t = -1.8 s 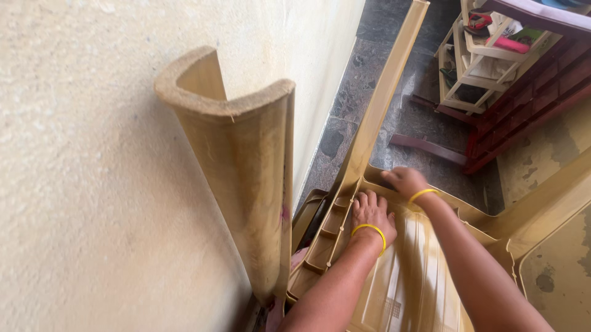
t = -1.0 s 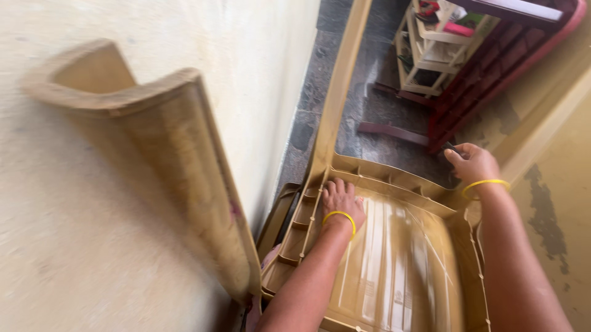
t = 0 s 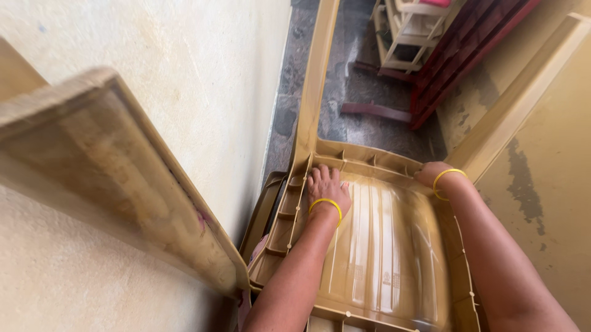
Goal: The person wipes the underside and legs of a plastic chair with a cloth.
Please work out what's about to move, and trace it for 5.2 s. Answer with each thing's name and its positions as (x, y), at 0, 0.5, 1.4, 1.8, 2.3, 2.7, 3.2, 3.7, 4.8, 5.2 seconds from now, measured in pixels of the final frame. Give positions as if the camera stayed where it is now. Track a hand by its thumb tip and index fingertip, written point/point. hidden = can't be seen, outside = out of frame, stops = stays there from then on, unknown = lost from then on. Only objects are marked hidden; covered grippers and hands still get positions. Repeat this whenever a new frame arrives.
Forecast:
black cloth: (434, 171) (437, 165) (433, 168) (479, 118) (543, 68) (473, 166) (448, 197) (458, 208) (423, 200) (455, 331)
left hand: (347, 185)/(334, 173) (349, 185)/(333, 171) (348, 186)/(334, 174) (347, 185)/(333, 173) (344, 187)/(331, 176) (345, 184)/(332, 175) (343, 186)/(331, 179) (345, 185)/(332, 175) (346, 184)/(334, 176) (317, 170)/(306, 155)
right hand: (416, 174)/(423, 175) (466, 152)/(462, 158) (441, 170)/(435, 159) (485, 126)/(471, 116) (543, 88)/(548, 76) (476, 177)/(479, 166) (451, 219)/(438, 207) (466, 224)/(459, 210) (428, 227)/(432, 222) outside/(443, 328)

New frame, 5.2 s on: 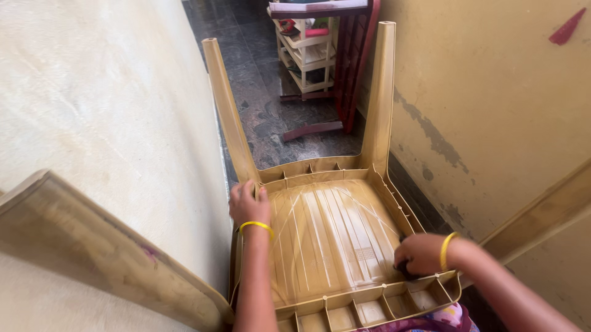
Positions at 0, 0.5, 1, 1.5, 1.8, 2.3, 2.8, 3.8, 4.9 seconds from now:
black cloth: (404, 265) (370, 183) (290, 188) (300, 275) (392, 251) (346, 239) (379, 233) (364, 216) (275, 197)
left hand: (263, 190)/(251, 182) (263, 206)/(242, 202) (264, 197)/(248, 203) (264, 199)/(247, 200) (265, 202)/(246, 200) (265, 205)/(246, 202) (266, 205)/(247, 199) (267, 204)/(245, 198) (257, 195)/(249, 201)
right hand: (408, 268)/(397, 267) (375, 200)/(377, 192) (294, 199)/(289, 195) (318, 284)/(303, 288) (414, 259)/(405, 263) (361, 241)/(349, 234) (395, 241)/(399, 240) (374, 221)/(372, 216) (283, 222)/(274, 220)

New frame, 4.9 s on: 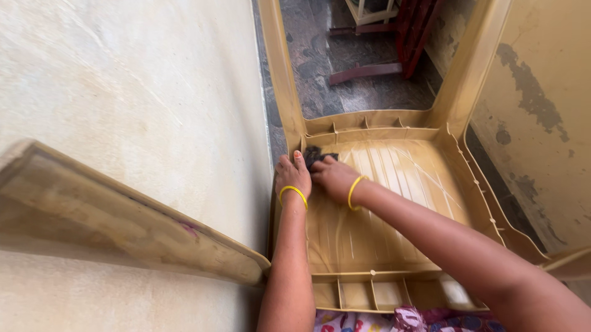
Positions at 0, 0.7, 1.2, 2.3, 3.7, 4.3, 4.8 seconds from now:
black cloth: (317, 158) (335, 247) (457, 244) (383, 185) (296, 156) (299, 176) (335, 150)
left hand: (297, 153)/(288, 159) (302, 157)/(286, 157) (301, 158)/(285, 158) (420, 224)/(412, 200) (291, 153)/(289, 153) (305, 179)/(299, 184) (327, 164)/(327, 164)
right hand: (324, 185)/(314, 182) (376, 260)/(366, 265) (449, 228)/(455, 237) (405, 159)/(401, 152) (402, 158)/(397, 153) stops

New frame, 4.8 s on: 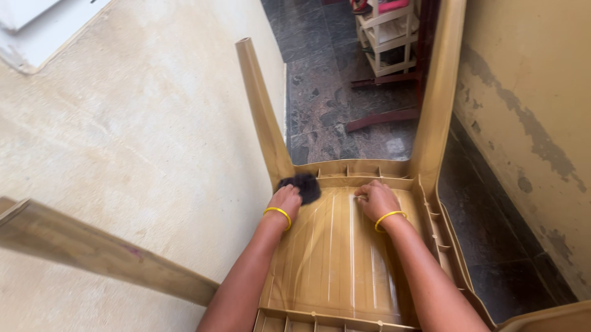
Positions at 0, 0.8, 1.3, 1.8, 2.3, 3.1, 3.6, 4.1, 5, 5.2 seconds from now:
black cloth: (303, 188) (284, 278) (361, 296) (328, 219) (357, 186) (404, 277) (424, 190) (426, 179) (388, 175) (394, 189)
left hand: (295, 201)/(297, 201) (276, 301)/(278, 300) (362, 283)/(365, 284) (295, 214)/(290, 199) (313, 199)/(310, 187) (323, 201)/(316, 186) stops
right hand: (360, 199)/(358, 194) (362, 198)/(360, 192) (361, 198)/(360, 192) (343, 191)/(342, 187) (363, 204)/(366, 200) (415, 299)/(410, 291) (433, 192)/(430, 180) (443, 199)/(426, 175) (400, 194)/(402, 192) (403, 209)/(407, 210)

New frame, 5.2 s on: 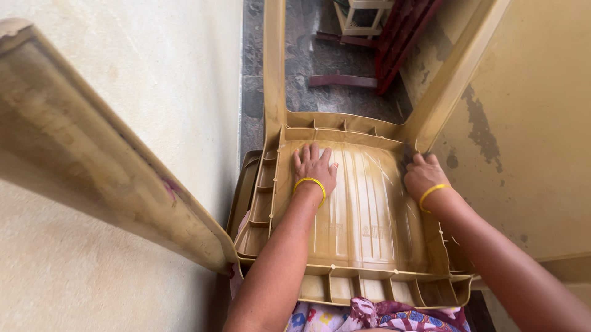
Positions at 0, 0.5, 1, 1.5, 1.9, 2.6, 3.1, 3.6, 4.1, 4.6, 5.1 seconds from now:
black cloth: (406, 163) (427, 256) (435, 188) (445, 205) (448, 232) (425, 244) (409, 254) (404, 161) (409, 259) (396, 225) (436, 135)
right hand: (414, 184)/(415, 185) (442, 262)/(436, 259) (445, 197)/(433, 179) (460, 215)/(451, 206) (452, 244)/(445, 231) (466, 271)/(457, 268) (439, 268)/(422, 269) (415, 170)/(415, 170) (418, 256)/(425, 251) (410, 227)/(405, 205) (440, 146)/(450, 134)

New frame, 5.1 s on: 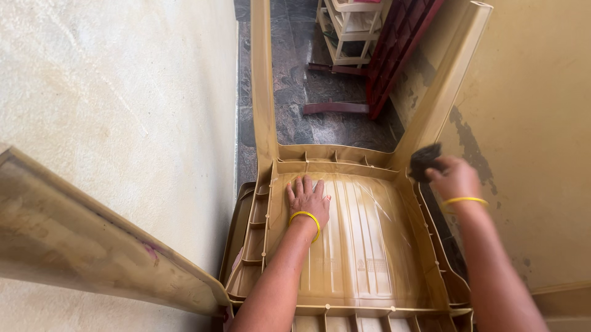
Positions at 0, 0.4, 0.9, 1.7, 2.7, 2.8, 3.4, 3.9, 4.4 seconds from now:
black cloth: (425, 162) (432, 124) outside (388, 155) (388, 156) (388, 156) (349, 158) (336, 195) (336, 200)
left hand: (328, 198)/(320, 181) (327, 197)/(319, 178) (330, 196)/(322, 178) (330, 195)/(321, 178) (329, 195)/(321, 178) (329, 195)/(321, 177) (332, 198)/(323, 180) (331, 210)/(324, 180) (323, 220)/(318, 191)
right hand: (430, 173)/(439, 161) (438, 130)/(441, 131) (477, 16)/(480, 10) (391, 155)/(385, 155) (382, 160)/(388, 164) (385, 146)/(383, 147) (353, 159)/(354, 157) (389, 169)/(386, 166) (387, 176)/(384, 173)

